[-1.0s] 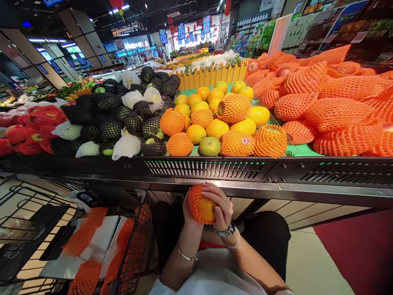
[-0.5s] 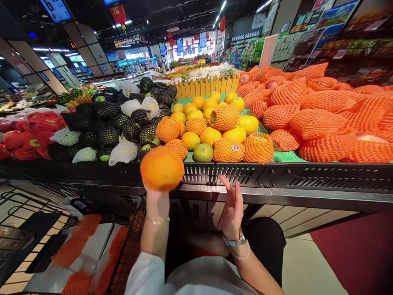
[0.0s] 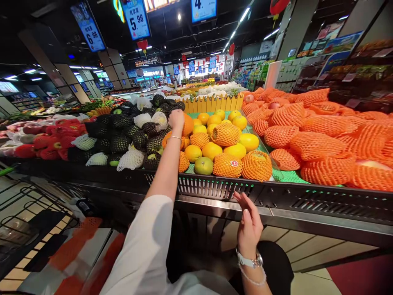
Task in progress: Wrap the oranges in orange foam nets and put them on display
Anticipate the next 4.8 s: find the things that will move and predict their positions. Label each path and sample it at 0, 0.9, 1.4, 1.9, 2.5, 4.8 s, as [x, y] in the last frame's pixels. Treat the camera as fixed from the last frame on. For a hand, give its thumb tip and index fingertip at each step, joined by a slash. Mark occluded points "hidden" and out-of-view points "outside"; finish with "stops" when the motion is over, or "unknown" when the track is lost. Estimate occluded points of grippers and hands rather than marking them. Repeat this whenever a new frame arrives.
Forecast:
orange foam net with sticker: hidden hidden hidden [118, 240] [189, 192] [187, 189]
bare yellow orange: [248, 142] [248, 142] [248, 142] [248, 142] [248, 142] [294, 121]
left hand: [185, 112]/[187, 114] [122, 172]/[126, 173] unknown
right hand: [244, 212]/[241, 197] [230, 217]/[225, 214] [215, 240]/[211, 239] [209, 242]/[202, 239] [226, 213]/[223, 207] [290, 126]/[300, 107]

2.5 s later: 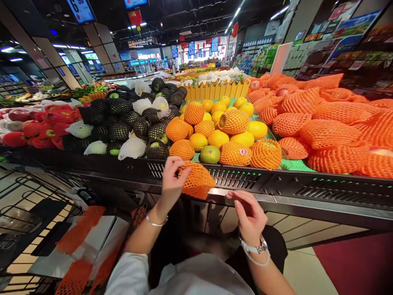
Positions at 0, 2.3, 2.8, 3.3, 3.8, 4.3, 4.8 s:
orange foam net with sticker: [196, 180] [195, 177] [201, 172] [205, 169] [219, 178] [223, 171] [231, 171]
bare yellow orange: [257, 129] [312, 105] [289, 190] [225, 218] [218, 215] [224, 204] [229, 199]
left hand: [189, 167]/[187, 167] [184, 176]/[195, 163] unknown
right hand: [234, 200]/[232, 194] [311, 109]/[322, 88] [299, 208]/[292, 175] [238, 225]/[228, 201] [216, 215]/[236, 192] [226, 209]/[229, 187] [234, 204]/[237, 186]

